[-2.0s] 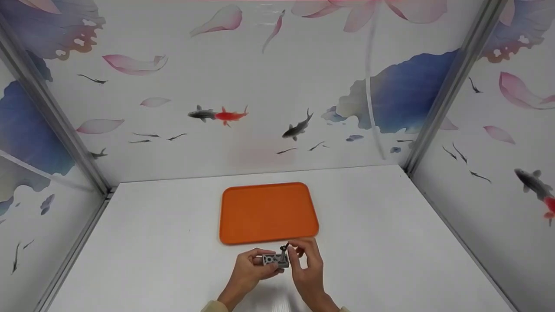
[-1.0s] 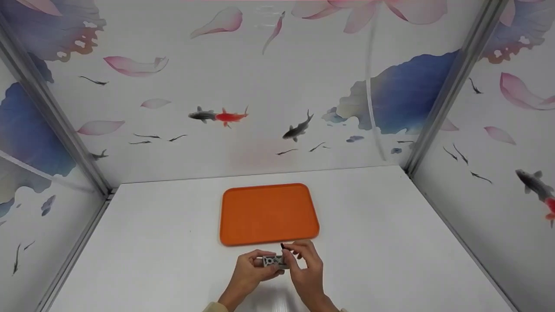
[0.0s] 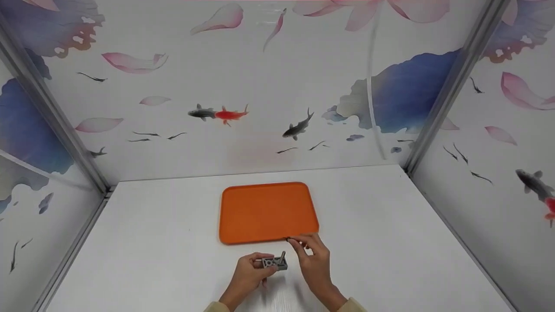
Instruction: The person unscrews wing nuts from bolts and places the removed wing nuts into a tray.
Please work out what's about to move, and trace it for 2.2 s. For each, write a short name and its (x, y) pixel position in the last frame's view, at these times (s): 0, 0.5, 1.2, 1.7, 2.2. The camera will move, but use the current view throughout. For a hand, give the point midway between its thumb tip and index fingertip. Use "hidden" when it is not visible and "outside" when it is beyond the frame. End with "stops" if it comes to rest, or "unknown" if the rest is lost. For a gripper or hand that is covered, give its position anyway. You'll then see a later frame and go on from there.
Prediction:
black wing nut: (290, 239) (294, 225) (297, 222) (295, 225) (295, 228)
right hand: (294, 240) (298, 228) (300, 224) (300, 227) (299, 229)

